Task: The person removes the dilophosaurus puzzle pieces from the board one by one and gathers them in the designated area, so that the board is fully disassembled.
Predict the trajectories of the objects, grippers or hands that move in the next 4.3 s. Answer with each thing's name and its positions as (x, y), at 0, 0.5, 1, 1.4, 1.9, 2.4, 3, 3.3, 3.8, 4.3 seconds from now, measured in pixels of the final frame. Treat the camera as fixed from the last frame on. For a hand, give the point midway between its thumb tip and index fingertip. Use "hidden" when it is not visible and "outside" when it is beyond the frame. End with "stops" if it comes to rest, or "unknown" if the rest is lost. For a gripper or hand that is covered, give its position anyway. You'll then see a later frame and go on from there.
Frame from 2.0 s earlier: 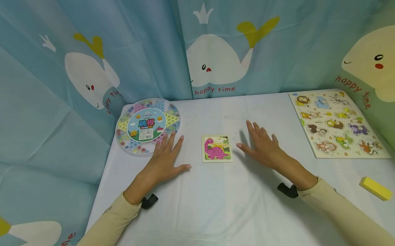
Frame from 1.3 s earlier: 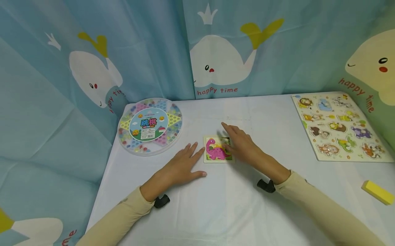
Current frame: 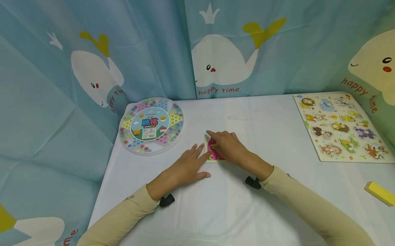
pink dinosaur head puzzle piece: (212, 142) (211, 142) (211, 142) (211, 141) (211, 141) (210, 140) (236, 129) (247, 133) (250, 136) (250, 137)
right hand: (217, 141) (216, 142) (217, 142) (217, 144) (217, 143) (218, 138) (245, 127) (256, 130) (258, 134) (258, 135)

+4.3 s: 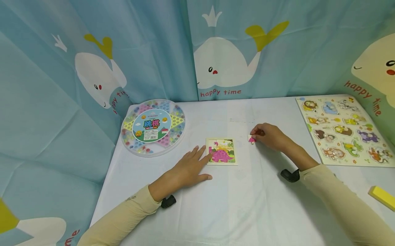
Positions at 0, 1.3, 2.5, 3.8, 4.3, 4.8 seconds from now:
right hand: (260, 137) (235, 138) (228, 145) (228, 144) (228, 142) (234, 137)

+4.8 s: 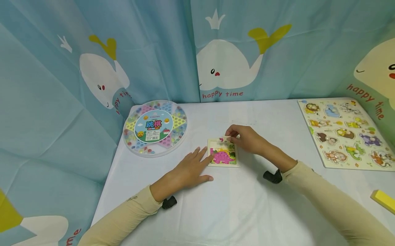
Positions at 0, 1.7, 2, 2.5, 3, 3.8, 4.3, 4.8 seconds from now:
cream puzzle piece with pink tip: (225, 139) (269, 140) stops
right hand: (235, 138) (279, 138) (279, 138) (267, 134) (241, 142) (237, 145) stops

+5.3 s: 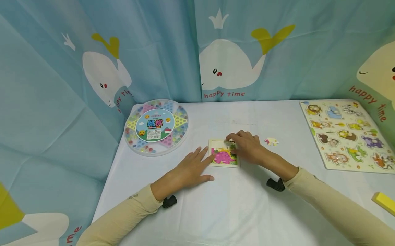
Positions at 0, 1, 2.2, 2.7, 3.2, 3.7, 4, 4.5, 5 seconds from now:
green and brown corner puzzle piece: (231, 145) (247, 134) (287, 144) stops
right hand: (236, 147) (257, 133) (296, 141) (264, 138) (227, 153) stops

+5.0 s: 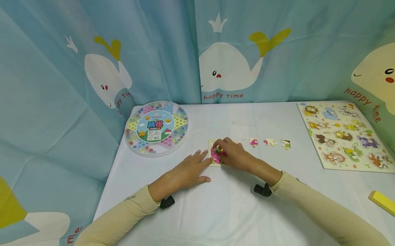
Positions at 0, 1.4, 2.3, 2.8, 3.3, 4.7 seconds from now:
pink dinosaur neck puzzle piece: (215, 152) (255, 143) (255, 152) stops
right hand: (223, 153) (266, 142) (264, 151) (258, 149) (232, 150) (229, 152)

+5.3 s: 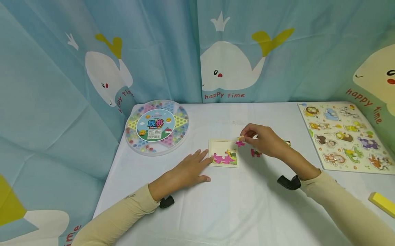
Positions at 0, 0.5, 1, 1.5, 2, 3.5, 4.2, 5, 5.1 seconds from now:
pink and yellow puzzle piece: (240, 141) (270, 147) (272, 157) stops
right hand: (251, 139) (280, 144) (281, 152) (278, 152) (269, 147) (238, 154) stops

